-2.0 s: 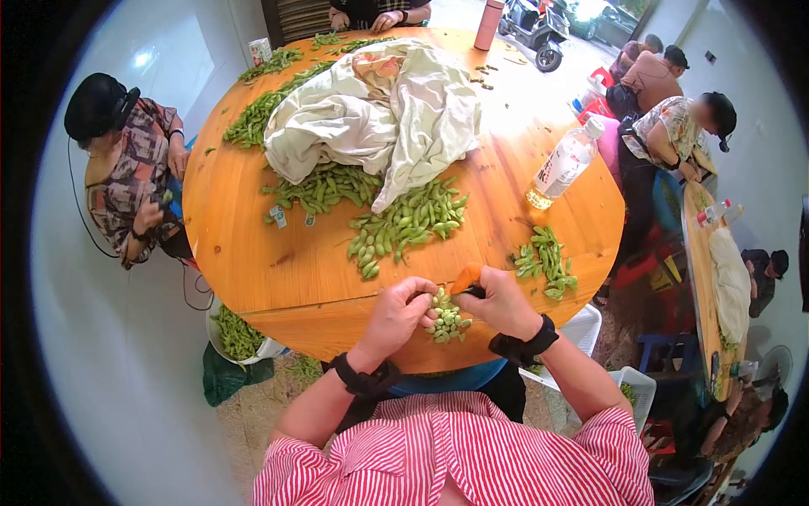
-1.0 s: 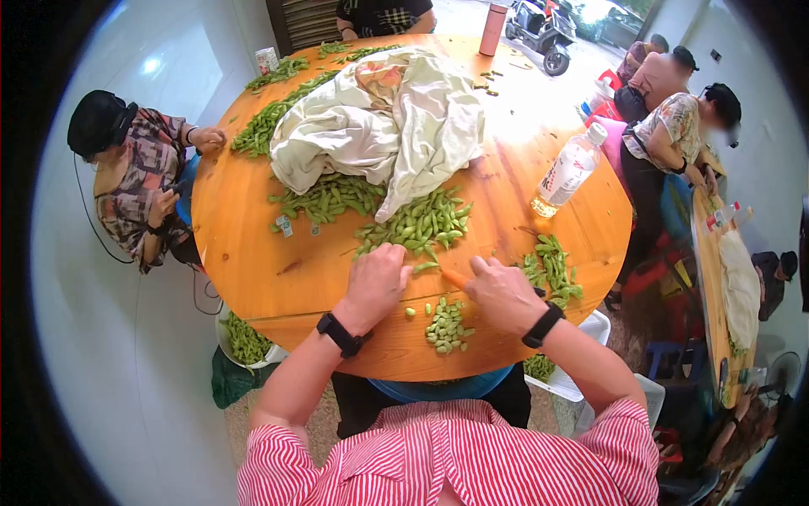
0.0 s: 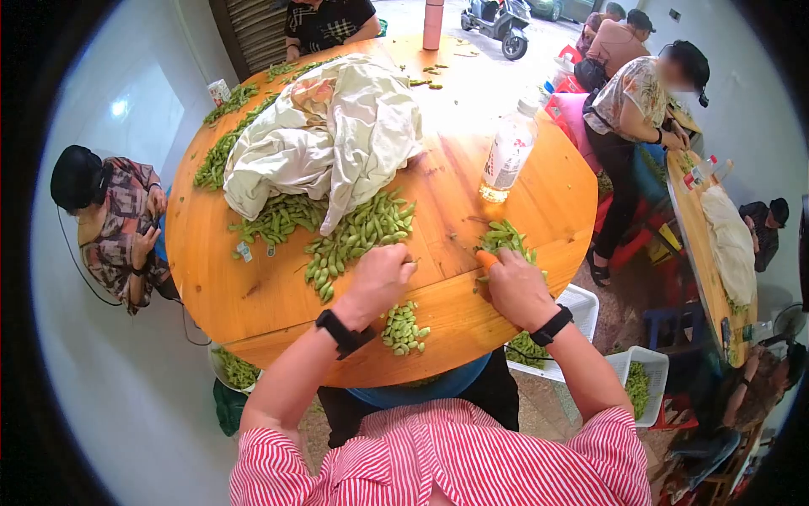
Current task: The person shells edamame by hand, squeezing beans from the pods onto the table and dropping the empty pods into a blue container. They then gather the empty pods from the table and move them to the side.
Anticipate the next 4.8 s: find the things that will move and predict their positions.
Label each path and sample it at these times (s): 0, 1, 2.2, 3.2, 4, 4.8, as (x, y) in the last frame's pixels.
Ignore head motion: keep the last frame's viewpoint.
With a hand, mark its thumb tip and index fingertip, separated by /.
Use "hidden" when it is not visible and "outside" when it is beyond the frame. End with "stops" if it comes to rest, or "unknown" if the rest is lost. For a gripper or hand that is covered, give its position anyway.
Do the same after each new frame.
green edamame pod: hidden (399, 298) (415, 313) (412, 307) (408, 304) (402, 290)
left hand: (411, 267)/(406, 258) (394, 299)/(395, 298) (407, 318)/(405, 313) (406, 315)/(401, 307) (399, 294)/(405, 312) (401, 274)/(402, 295)
right hand: (493, 282)/(486, 269) (443, 287)/(438, 268) (424, 317)/(428, 311) (420, 309)/(412, 311) (421, 302)/(415, 307) (411, 281)/(418, 273)

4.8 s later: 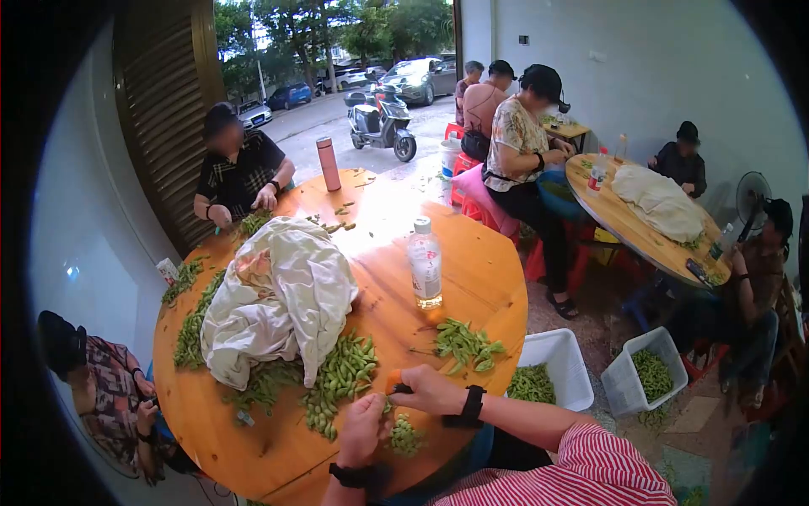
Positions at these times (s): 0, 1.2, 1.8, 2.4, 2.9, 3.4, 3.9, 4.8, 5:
green edamame pod: (388, 406) (386, 407) (392, 410) (396, 410) (443, 366) hidden hidden hidden hidden
green edamame pod: hidden hidden hidden hidden hidden hidden (334, 424) (397, 428) (398, 428)
left hand: (381, 394)/(390, 410) (385, 413)/(386, 404) (387, 410)/(392, 404) (386, 408)/(392, 405) (392, 425)/(394, 416) (334, 429)/(327, 423) (337, 428)/(331, 424) (394, 432)/(389, 426) (396, 434)/(391, 428)
right hand: (392, 397)/(395, 389) (393, 409)/(398, 401) (396, 404)/(399, 399) (398, 404)/(402, 403) (450, 360)/(451, 354) (433, 397)/(424, 391) (413, 416)/(407, 411) (403, 426)/(405, 421) (403, 426)/(406, 421)

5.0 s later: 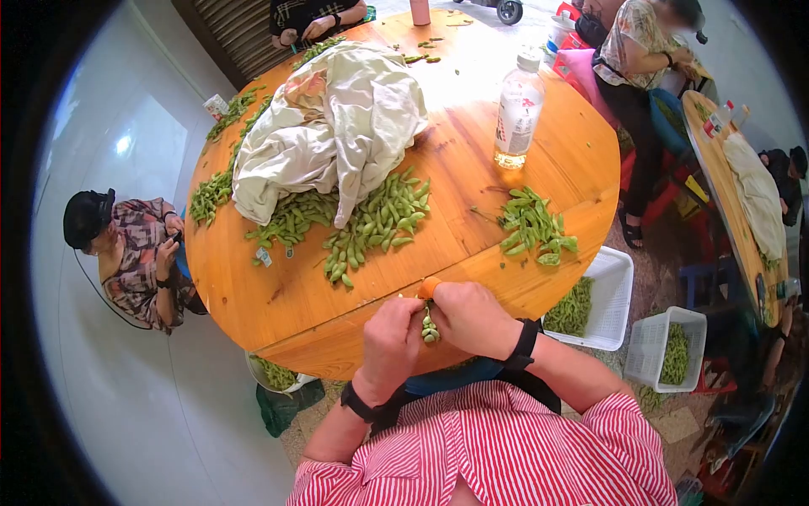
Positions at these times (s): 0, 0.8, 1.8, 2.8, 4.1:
green edamame pod: (426, 306) (424, 300) (423, 302) (472, 237) (472, 237)
left hand: (421, 313)/(418, 304) (421, 304)/(417, 301) (413, 302)/(418, 304) (370, 302)/(371, 286) (415, 303)/(411, 294)
right hand: (432, 305)/(438, 299) (439, 303)/(437, 295) (428, 305)/(426, 292) (456, 285)/(451, 273) (430, 296)/(432, 291)

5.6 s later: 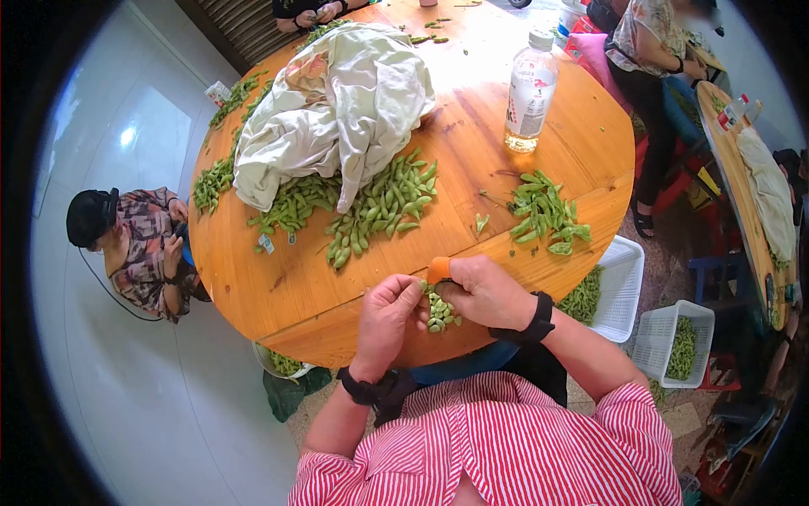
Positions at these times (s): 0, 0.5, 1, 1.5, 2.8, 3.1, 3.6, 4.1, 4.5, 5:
green edamame pod: hidden hidden hidden hidden (343, 260) (399, 263) (435, 277) (440, 281) (439, 284) (437, 271)
left hand: (416, 282)/(424, 287) (406, 278)/(420, 281) (416, 280)/(424, 287) (399, 280)/(395, 274) (346, 268)/(337, 261) (397, 274)/(399, 269) (432, 287)/(431, 280) (437, 293)/(428, 287) (434, 296)/(429, 292) (437, 285)/(430, 275)
right hand: (438, 291)/(440, 285) (431, 283)/(434, 272) (430, 296)/(440, 282) (483, 242)/(486, 236) (523, 221)/(517, 211) (471, 260)/(460, 248) (448, 283)/(440, 276) (451, 279)/(449, 272) (448, 285)/(443, 274) (447, 272)/(445, 268)

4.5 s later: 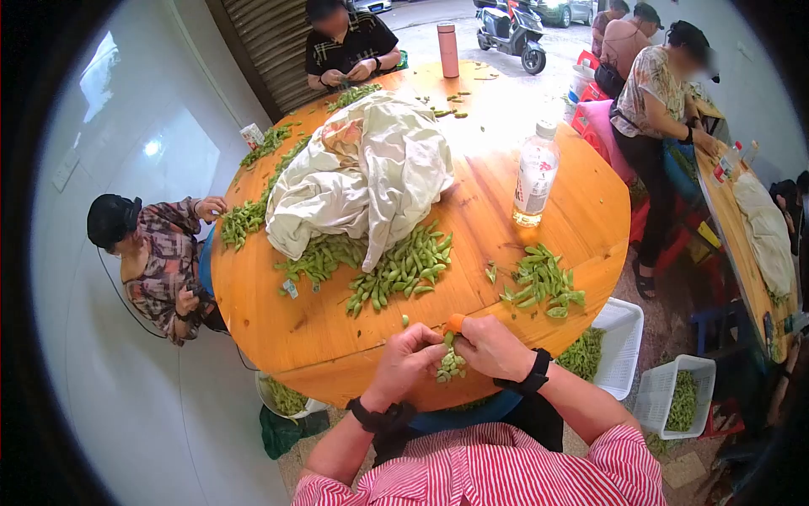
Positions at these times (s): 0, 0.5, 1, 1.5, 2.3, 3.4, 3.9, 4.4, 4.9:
green edamame pod: (449, 339) (448, 328) (442, 323) (438, 330) (436, 323) (452, 330) (466, 323) (499, 283) hidden
left hand: (444, 349)/(440, 346) (448, 340)/(442, 331) (430, 318)/(439, 332) (435, 324)/(433, 320) (433, 331)/(434, 322) (448, 338)/(446, 328) (431, 335)/(432, 329) (399, 320)/(398, 311) (424, 308)/(424, 295)
right hand: (457, 340)/(453, 331) (456, 329)/(454, 326) (449, 329)/(451, 324) (442, 334)/(454, 327) (442, 322)/(443, 327) (462, 333)/(464, 328) (473, 317)/(476, 316) (512, 294)/(512, 284) (464, 343)/(464, 335)

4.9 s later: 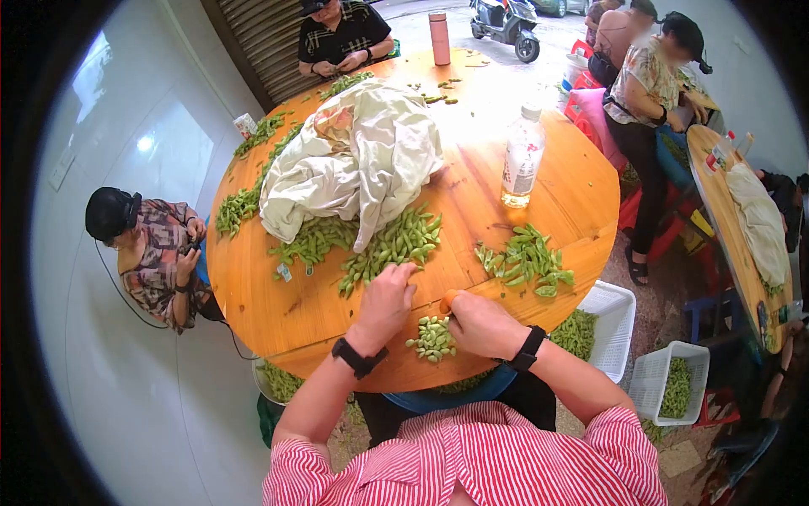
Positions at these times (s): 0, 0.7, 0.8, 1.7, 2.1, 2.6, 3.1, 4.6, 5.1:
green edamame pod: hidden hidden hidden (449, 315) (450, 312) (442, 325) (445, 340) (441, 325) (442, 318)
left hand: (413, 286)/(414, 273) (404, 277)/(402, 270) (421, 287)/(419, 279) (442, 318)/(438, 316) (441, 312)/(438, 308) (431, 318)/(434, 314) (439, 331)/(442, 339) (433, 316)/(442, 331) (434, 312)/(441, 325)
right hand: (453, 320)/(453, 312) (460, 314)/(458, 307) (464, 308)/(459, 296) (460, 317)/(468, 313) (457, 314)/(451, 302) (444, 330)/(439, 325) (451, 344)/(448, 341) (445, 325)/(448, 318) (444, 318)/(445, 314)

